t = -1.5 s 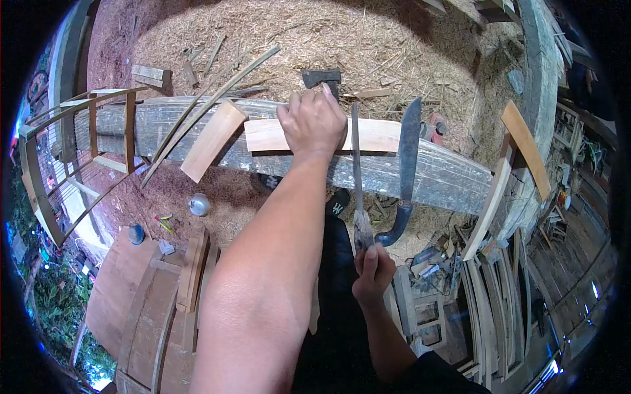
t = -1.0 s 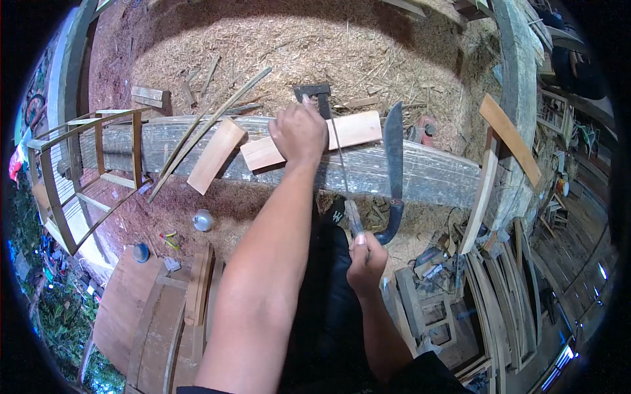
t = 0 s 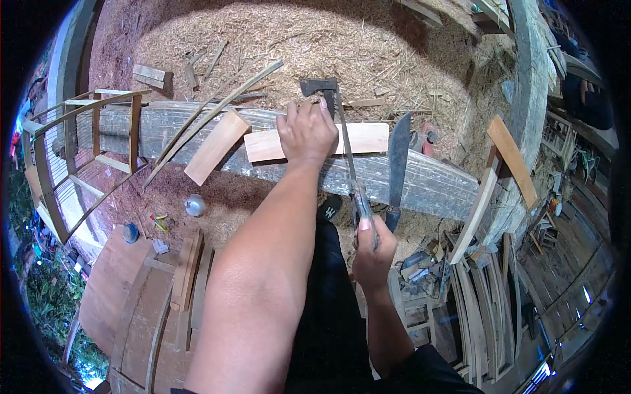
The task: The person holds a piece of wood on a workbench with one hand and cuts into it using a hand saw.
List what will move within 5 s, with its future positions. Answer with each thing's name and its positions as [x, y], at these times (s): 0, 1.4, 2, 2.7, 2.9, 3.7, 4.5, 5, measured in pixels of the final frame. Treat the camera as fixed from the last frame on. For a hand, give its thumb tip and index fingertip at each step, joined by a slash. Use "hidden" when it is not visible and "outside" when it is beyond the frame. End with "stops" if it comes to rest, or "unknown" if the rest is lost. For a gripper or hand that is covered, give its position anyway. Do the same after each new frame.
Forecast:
hand saw: [352, 172] [350, 170] [351, 182] [349, 166] [355, 199] [355, 203] [347, 186] [348, 194]
right hand: [366, 218]/[360, 238] [363, 215]/[353, 230] [363, 222]/[356, 242] [358, 205]/[353, 226] [366, 244]/[359, 264] [371, 249]/[362, 271] [362, 239]/[346, 256] [363, 248]/[347, 264]

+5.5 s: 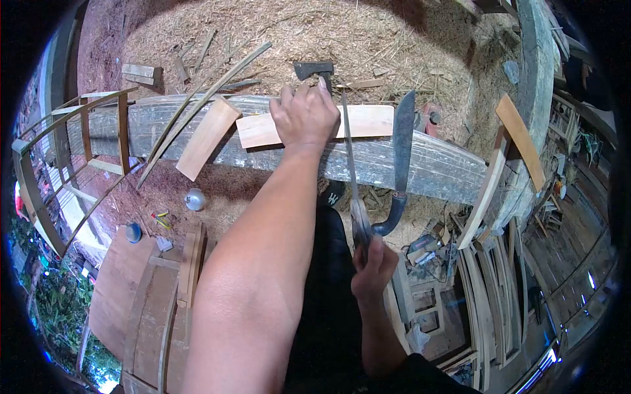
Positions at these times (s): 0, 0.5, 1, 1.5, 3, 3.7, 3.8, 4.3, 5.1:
hand saw: [354, 185] [351, 155] [351, 135] [351, 183] [354, 155] [352, 132] [351, 131] [352, 149] [357, 157]
right hand: [373, 237]/[359, 257] [371, 199]/[356, 222] [372, 170]/[357, 199] [372, 235]/[352, 259] [367, 198]/[361, 218] [362, 173]/[357, 198] [360, 173]/[353, 198] [361, 193]/[354, 215] [372, 203]/[362, 231]

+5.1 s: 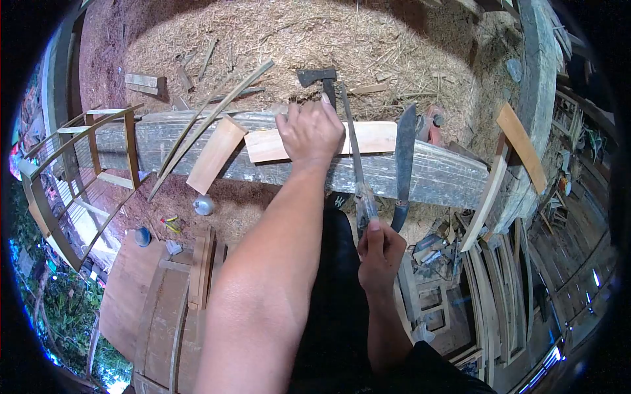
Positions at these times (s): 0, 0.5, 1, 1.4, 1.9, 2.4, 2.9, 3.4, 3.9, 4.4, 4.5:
hand saw: [359, 175] [364, 192] [368, 195] [368, 193] [364, 182] [358, 167] [358, 172] [352, 159] [354, 165] [360, 200] [359, 190]
right hand: [373, 219]/[364, 245] [387, 240]/[375, 271] [387, 247]/[373, 273] [387, 241]/[375, 264] [387, 222]/[378, 255] [373, 200]/[364, 219] [368, 207]/[361, 223] [364, 196]/[361, 211] [368, 201]/[364, 221] [371, 240]/[365, 258] [379, 231]/[371, 249]

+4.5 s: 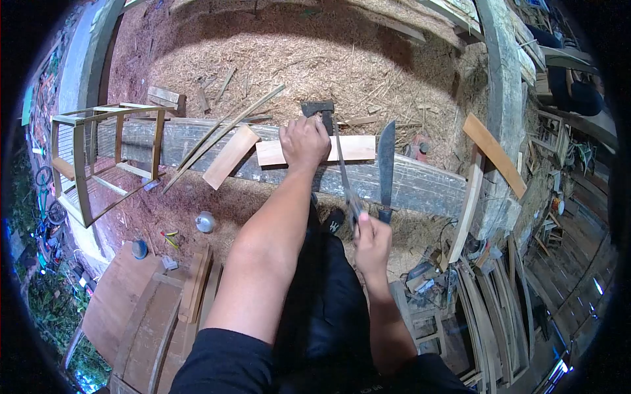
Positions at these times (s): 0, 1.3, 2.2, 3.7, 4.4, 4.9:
hand saw: [345, 179] [343, 185] [348, 157] [395, 216] [381, 232] [375, 240]
long pale wooden board: [317, 150] [317, 150] [317, 151] [306, 251] [308, 271] [311, 264]
left hand: [318, 120]/[312, 127] [317, 122]/[312, 129] [318, 122]/[313, 129] [306, 255]/[314, 248] [304, 282]/[312, 260] [304, 278]/[314, 250]
right hand: [362, 211]/[357, 232] [355, 217]/[354, 237] [364, 190]/[356, 198] [380, 256]/[389, 239] [385, 269]/[381, 261] [388, 259]/[378, 258]

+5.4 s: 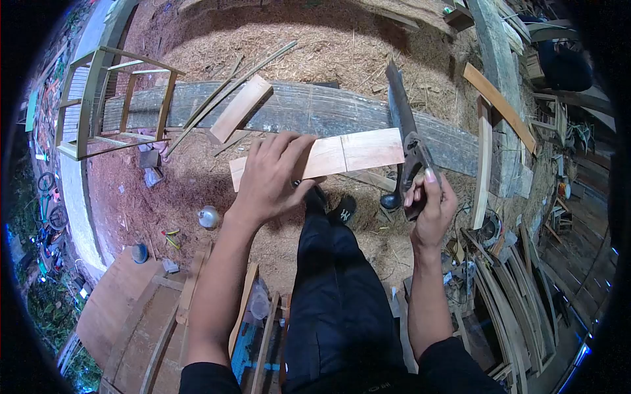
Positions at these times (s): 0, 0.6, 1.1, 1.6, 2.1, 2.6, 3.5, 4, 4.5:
hand saw: [409, 136] [408, 135] [414, 137] [414, 133] [366, 124] [359, 116] [354, 114] [353, 110] [349, 109]
long pale wooden board: [318, 157] [319, 146] [325, 144] [327, 138] [323, 104] [319, 95] stops
left hand: [311, 182]/[313, 137] [319, 154]/[323, 136] [325, 152]/[330, 135] [328, 145]/[333, 123] [331, 101]/[325, 92] [326, 95]/[319, 81] [322, 72]/[316, 78] stops
right hand: [429, 171]/[416, 184] [435, 189]/[421, 197] [440, 195]/[427, 202] [436, 194]/[422, 198] [386, 170]/[380, 177] [376, 150]/[371, 160] [371, 150]/[369, 160] [368, 147]/[365, 161] [365, 146]/[361, 162]

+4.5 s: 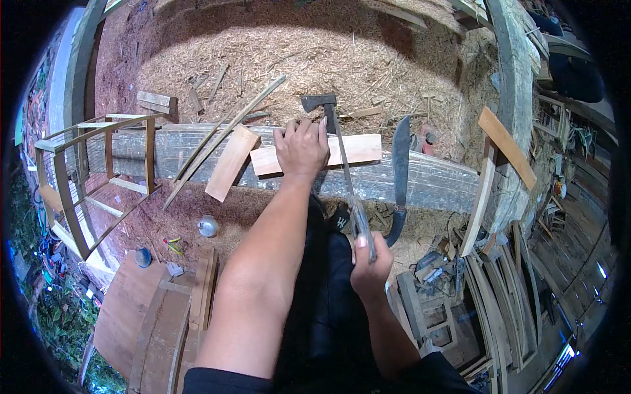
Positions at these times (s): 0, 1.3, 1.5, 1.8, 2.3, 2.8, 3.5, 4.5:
hand saw: [350, 187] [347, 168] [351, 162] [349, 173] [348, 161] [352, 165] [353, 164] [361, 186]
left hand: [324, 123]/[317, 131] [320, 123]/[315, 129] [321, 124]/[316, 130] [321, 126]/[316, 132] [320, 114]/[315, 127] [315, 115]/[311, 127] stops
right hand: [363, 236]/[358, 249] [360, 209]/[354, 228] [373, 196]/[366, 217] [360, 213]/[352, 224] [361, 197]/[355, 212] [369, 204]/[369, 222] [370, 201]/[370, 224] [379, 226]/[378, 247]

